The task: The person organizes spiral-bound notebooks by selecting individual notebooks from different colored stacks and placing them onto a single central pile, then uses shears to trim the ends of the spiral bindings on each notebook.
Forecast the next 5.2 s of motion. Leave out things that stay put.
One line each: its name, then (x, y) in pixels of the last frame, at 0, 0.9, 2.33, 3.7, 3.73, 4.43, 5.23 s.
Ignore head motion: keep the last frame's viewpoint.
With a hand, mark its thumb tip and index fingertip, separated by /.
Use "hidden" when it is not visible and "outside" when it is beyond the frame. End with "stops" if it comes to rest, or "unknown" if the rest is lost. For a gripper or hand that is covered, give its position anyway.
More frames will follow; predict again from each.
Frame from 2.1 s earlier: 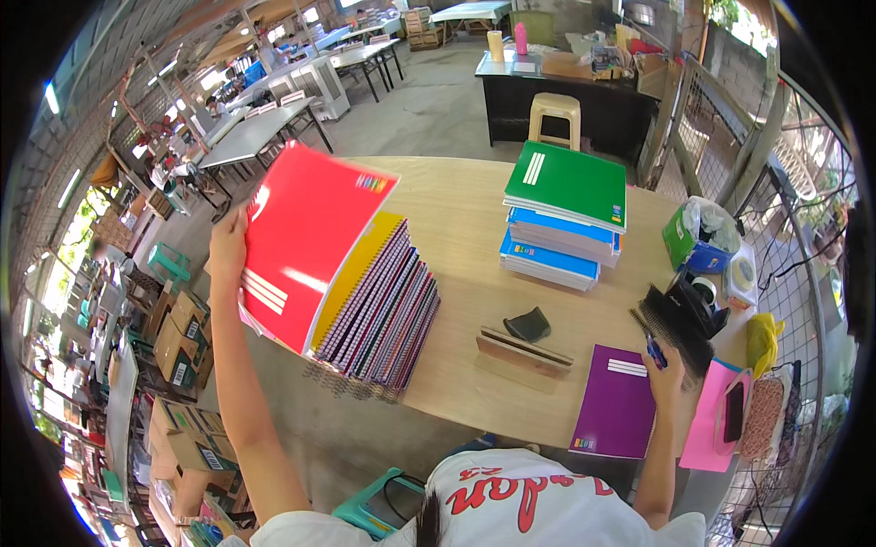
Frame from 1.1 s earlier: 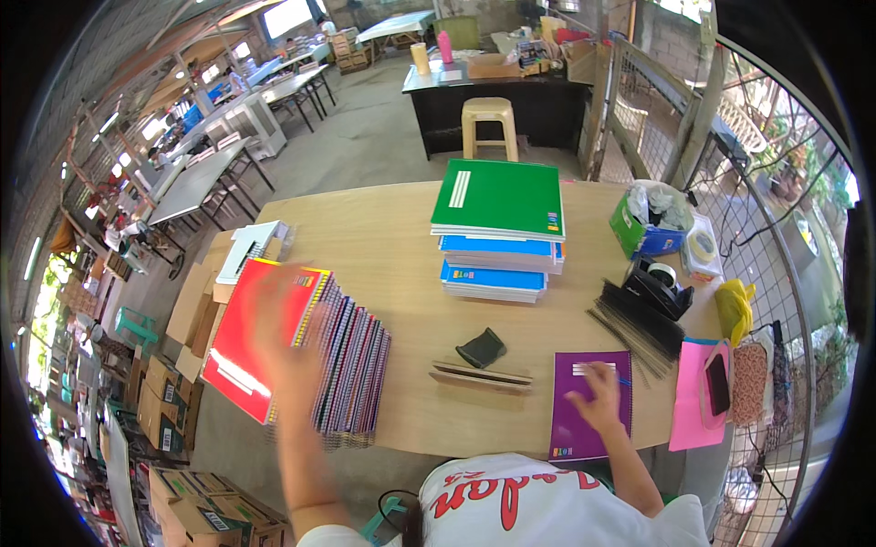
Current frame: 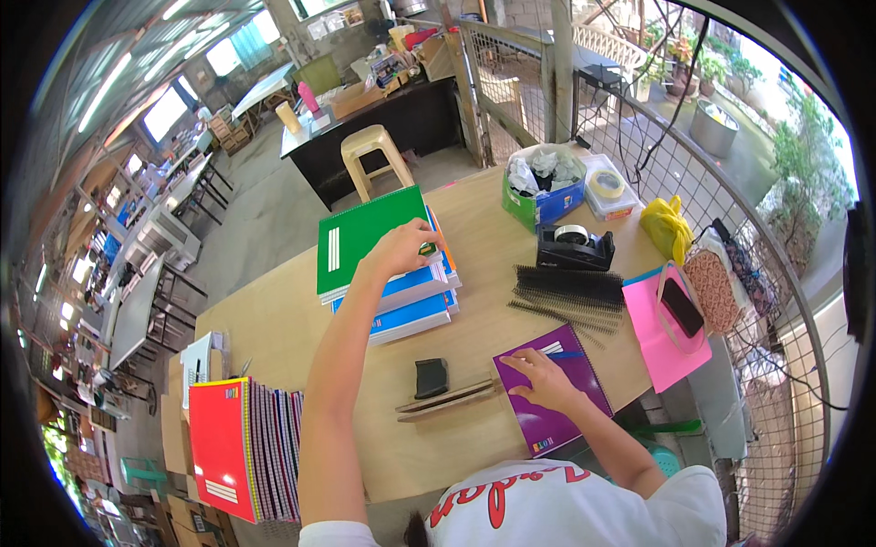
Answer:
green notebook: (367, 241) (368, 228) (365, 230) (362, 236) (361, 236) (343, 248) (374, 272)
left hand: (424, 267)/(441, 249) (422, 264)/(432, 240) (419, 259)/(427, 232) (420, 257)/(416, 237) (420, 256)/(416, 237) (399, 244)/(364, 209) (325, 334)/(302, 313)
right hand: (515, 392)/(505, 361) (427, 256)/(431, 244) (428, 257)/(433, 244) (428, 254)/(432, 241) (428, 254)/(432, 241) (403, 190)/(414, 204) (417, 280)/(422, 263)

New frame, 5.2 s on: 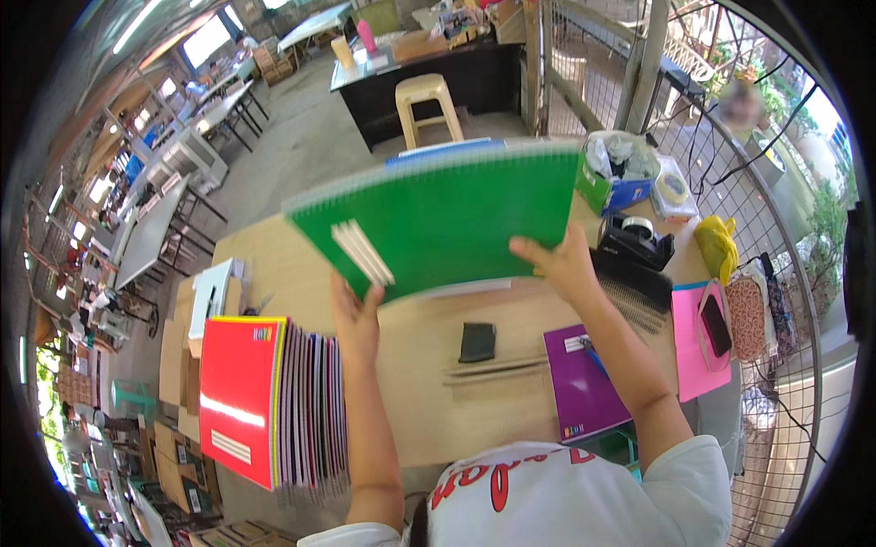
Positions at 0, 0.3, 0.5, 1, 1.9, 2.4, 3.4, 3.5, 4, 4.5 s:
green notebook: (441, 222) (395, 362) (408, 364) (446, 380) (462, 386) (460, 384) (463, 387) (463, 387) (458, 392) (450, 388)
dark green rubber pad: (478, 342) (478, 342) (478, 342) (478, 342) (478, 342) (478, 342) (478, 342) (478, 342) (464, 348) (551, 380)
black spiral coil: hidden hidden hidden hidden (619, 292) (604, 351) (593, 381) (595, 383) (571, 390) (546, 397)
left hand: (374, 284)/(350, 256) (382, 385)/(371, 373) (399, 387)/(390, 374) (506, 392)/(497, 370) (548, 372)/(543, 362) (530, 382)/(535, 375) (529, 381)/(531, 373) (530, 381)/(531, 372) (551, 405)/(545, 399) (520, 399)/(514, 393)
right hand: (502, 238)/(503, 220) (456, 365)/(454, 346) (466, 371)/(462, 352) (517, 388)/(516, 368) (602, 285)/(600, 276) (575, 357)/(564, 347) (555, 383)/(552, 369) (552, 387)/(548, 372) (473, 361)/(465, 330) (560, 391)/(541, 376)

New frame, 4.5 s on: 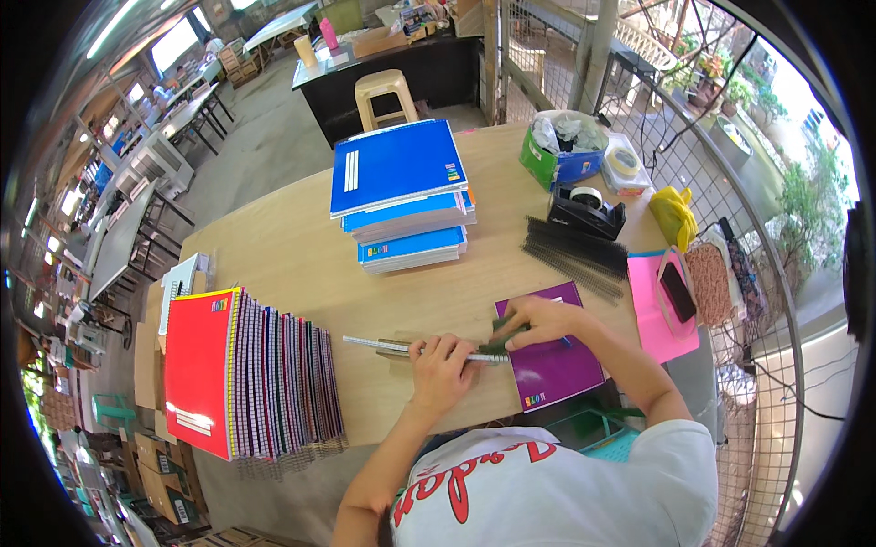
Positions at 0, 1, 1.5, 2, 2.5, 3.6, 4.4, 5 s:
green notebook: (407, 349) (419, 345) (431, 352) (427, 349) (434, 349) (439, 353) (434, 356) (442, 347)
blue-handled cutters: (565, 341) (565, 341) (565, 341) (565, 341) (565, 341) (565, 341) (565, 341) (423, 305)
dark green rubber pad: (504, 335) (489, 328) (481, 317) (449, 328) (429, 317) (392, 323) (425, 323) (425, 323)
black spiral coil: (504, 358) (474, 350) (457, 351) (455, 352) (455, 349) (450, 349) (450, 357) (445, 339)
left hand: (477, 361)/(470, 353) (459, 354)/(452, 339) (431, 346)/(398, 329) (418, 344)/(380, 331) (421, 346)/(382, 331) (373, 338)/(360, 327) (369, 343)/(368, 339) (379, 335)/(369, 321)
right hand: (517, 351)/(498, 338) (498, 341)/(481, 327) (482, 327)/(464, 317) (462, 338)/(442, 327) (440, 337)/(429, 323) (408, 330)/(392, 323) (471, 329)/(472, 299) (438, 313)/(429, 289)

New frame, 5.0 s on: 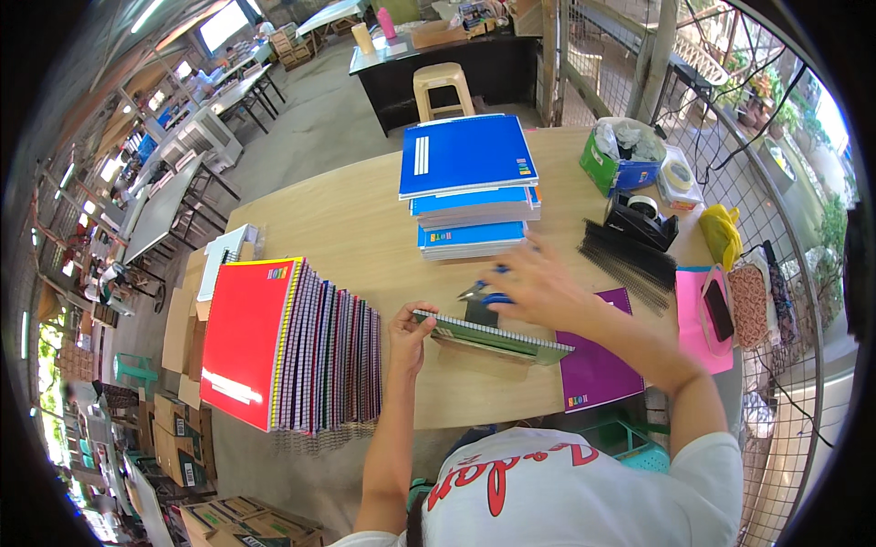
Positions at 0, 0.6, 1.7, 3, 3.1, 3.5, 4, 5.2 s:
green notebook: (493, 339) (494, 343) (209, 333) (246, 334) stops
dark blue notebook: (465, 155) (465, 155) (465, 155) (466, 138) (462, 121) (435, 281) (417, 312) (466, 343)
blue-handled cutters: (490, 293) hidden (267, 220) (553, 141) (552, 131) (530, 274) (486, 344) (616, 336)
black spiral coil: (495, 332) (505, 332) (263, 336) (281, 339) stops
left hand: (434, 321)/(425, 307) (437, 316)/(418, 291) (153, 339)/(149, 322) (399, 146)/(393, 133) (398, 135)/(396, 114) (382, 294)/(376, 277) (380, 311)/(367, 294) (561, 342)/(547, 327)
right hand: (499, 304)/(493, 279) (438, 315)/(432, 312) (260, 235)/(262, 209) (532, 159)/(552, 142) (531, 150)/(552, 132) (507, 284)/(522, 263) (475, 327)/(495, 320) (580, 345)/(598, 320)

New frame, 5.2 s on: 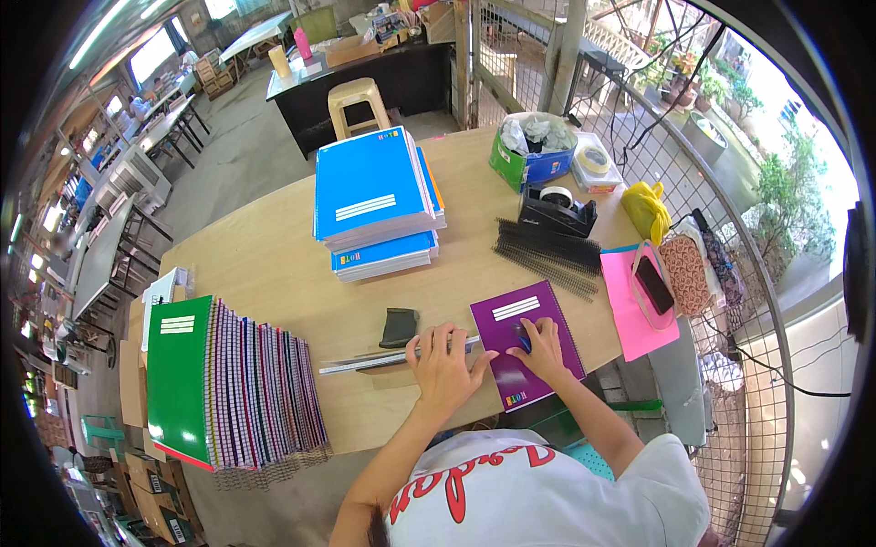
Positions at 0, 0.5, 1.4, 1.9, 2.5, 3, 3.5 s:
dark green rubber pad: (398, 327) (398, 327) (398, 327) (398, 327) (400, 329) (489, 336) (481, 325)
black spiral coil: hidden (553, 262) (539, 319) (522, 344) (483, 363) (480, 360) (453, 355)
left hand: (481, 347)/(464, 334) (476, 332)/(463, 321) (462, 375)/(469, 368) (463, 353)/(465, 347) (480, 368)/(478, 360) (459, 363)/(452, 355) (457, 361)/(443, 335)
right hand: (510, 346)/(525, 318) (530, 257)/(532, 250) (495, 363)/(486, 360) (489, 354)/(483, 342) (417, 334)/(402, 310) (512, 332)/(485, 329) (488, 341)/(471, 325)

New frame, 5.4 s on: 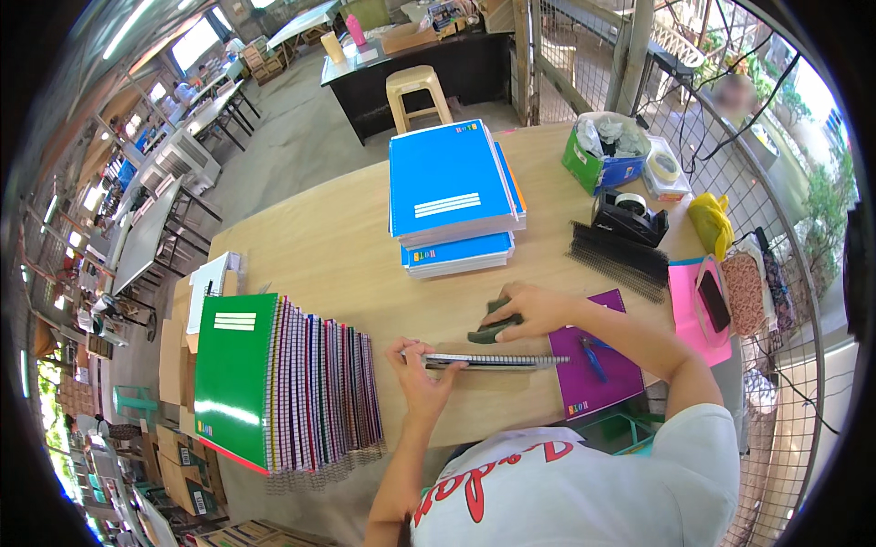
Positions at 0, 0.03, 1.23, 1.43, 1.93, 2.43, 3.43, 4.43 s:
dark blue notebook: (482, 361) (483, 361) (486, 366) (485, 369) (478, 363) (481, 361) (485, 358) (249, 355)
blue-handled cutters: (593, 353) (593, 353) (593, 353) (593, 353) (611, 347) (542, 304) (547, 276) (566, 352)
dark green rubber pad: (493, 324) (490, 330) (445, 326) (438, 332) (491, 319) stops
purple notebook: (597, 356) (597, 356) (597, 356) (597, 356) (597, 356) (597, 356) (597, 356) (632, 403)
black spiral coil: (498, 360) (499, 358) (489, 367) (486, 369) (492, 361) (486, 354) (488, 352) (288, 344)
left hand: (463, 364)/(427, 353) (463, 364)/(427, 353) (420, 358)/(398, 345) (420, 358)/(393, 343) (425, 360)/(415, 353) (424, 356)/(413, 344) (430, 355)/(390, 332) (198, 361)/(187, 348)
right hand: (503, 344)/(489, 328) (502, 340)/(486, 331) (456, 346)/(439, 334) (445, 345)/(433, 337) (552, 342)/(563, 312) (541, 322)/(542, 294) (538, 291)/(548, 277) (662, 375)/(663, 341)

